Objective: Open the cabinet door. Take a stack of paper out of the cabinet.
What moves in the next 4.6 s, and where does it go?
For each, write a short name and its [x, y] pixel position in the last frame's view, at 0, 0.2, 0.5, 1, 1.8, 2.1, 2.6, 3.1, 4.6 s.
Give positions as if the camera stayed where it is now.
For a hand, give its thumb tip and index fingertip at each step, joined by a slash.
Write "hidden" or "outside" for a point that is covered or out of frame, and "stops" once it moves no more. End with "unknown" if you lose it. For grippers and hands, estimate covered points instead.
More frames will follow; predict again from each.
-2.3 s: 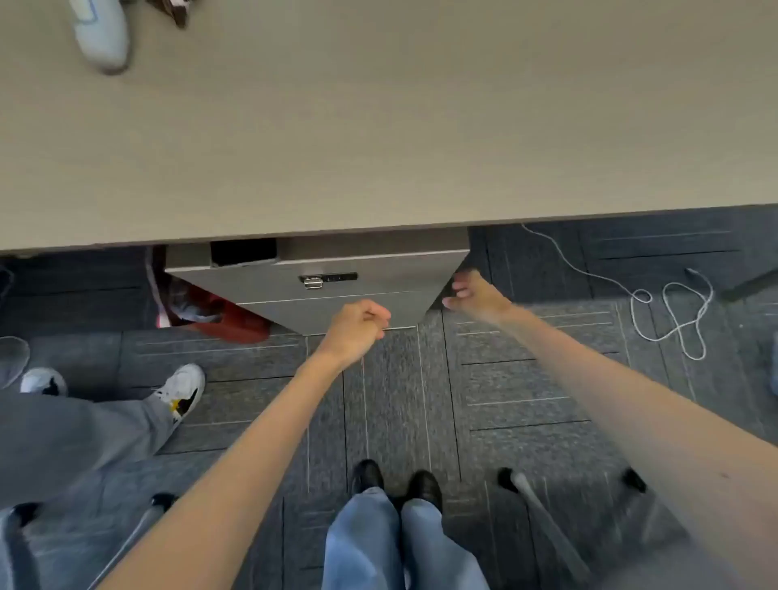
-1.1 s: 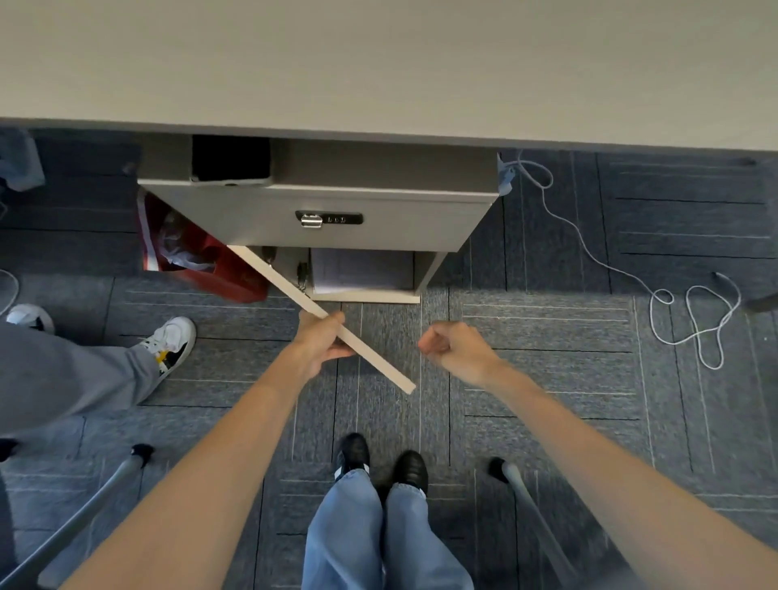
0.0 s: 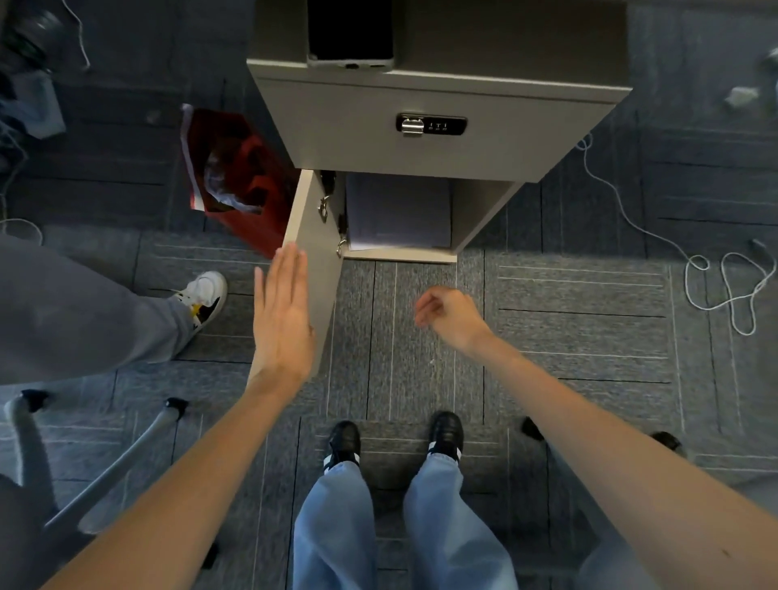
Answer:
beige cabinet door: [314, 268] [293, 270] [303, 259] stops
stack of white paper: [399, 213] [399, 213] [399, 213] [399, 213] [402, 210] [402, 212] [402, 208] [405, 206] [416, 214]
left hand: [283, 321]/[296, 250] [324, 304]/[352, 256] [376, 254]/[394, 237] [382, 219]/[389, 207] [384, 216]/[364, 200] [372, 219]/[354, 211] [384, 210]/[361, 201] [376, 204]/[364, 204] [380, 221]/[375, 212]
right hand: [434, 321]/[417, 315] [431, 305]/[416, 301] [433, 268]/[419, 267] [433, 225]/[433, 223] [424, 221]/[433, 204] [420, 219]/[440, 204] [419, 226]/[428, 206] [424, 226]/[440, 208] [444, 223]/[450, 217]

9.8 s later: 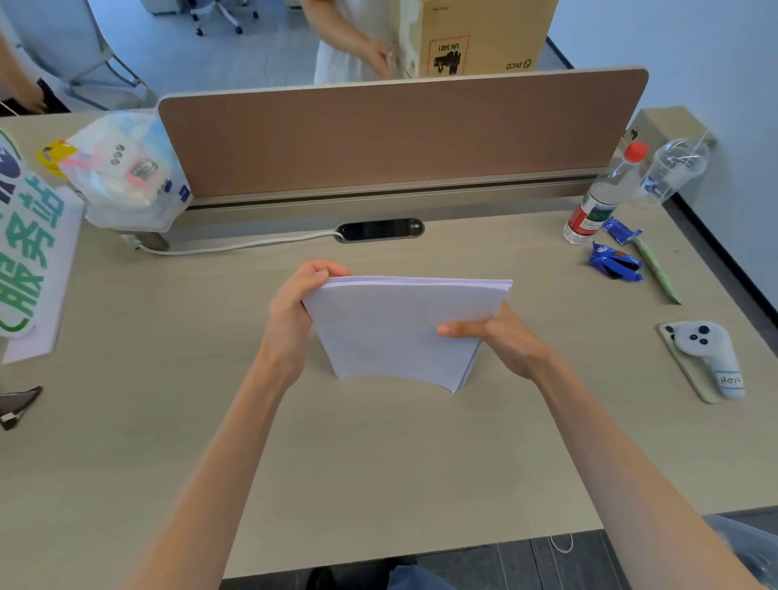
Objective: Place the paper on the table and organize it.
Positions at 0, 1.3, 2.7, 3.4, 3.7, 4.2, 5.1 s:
stack of white paper: [404, 331] [404, 326] [308, 341] [272, 342] [273, 340] [275, 343] [265, 339]
left hand: [326, 276]/[346, 279] [371, 326]/[367, 302] [272, 297]/[280, 286] [247, 301]/[250, 298] [232, 287]/[232, 296] [236, 293]/[219, 286] [202, 383]/[211, 369]
right hand: [441, 333]/[437, 304] [485, 248]/[475, 252] [336, 301]/[335, 282] [296, 295]/[300, 294] [313, 297]/[313, 297] [313, 298]/[328, 289] [321, 370]/[325, 362]

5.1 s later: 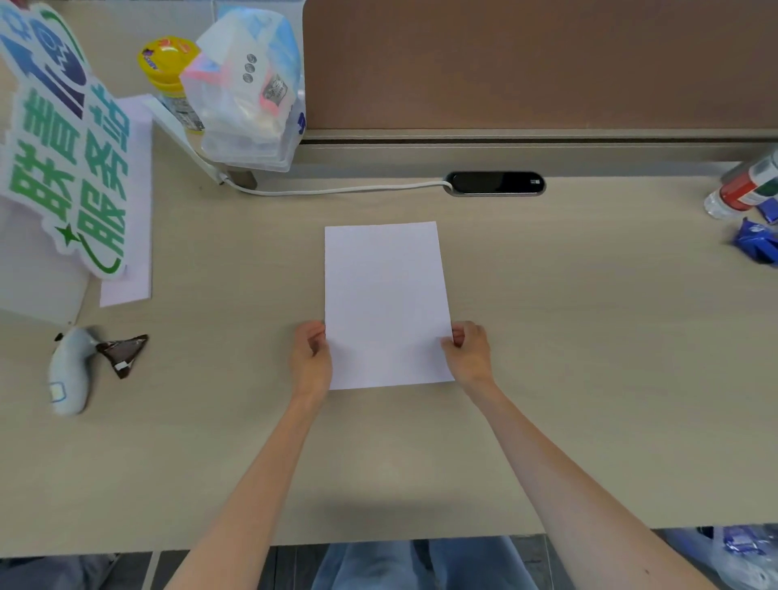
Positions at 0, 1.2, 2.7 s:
left hand: [324, 346]/[329, 331] [373, 252]/[370, 227] [339, 250]/[322, 228]
right hand: [450, 342]/[449, 333] [395, 253]/[401, 230] [418, 236]/[423, 219]

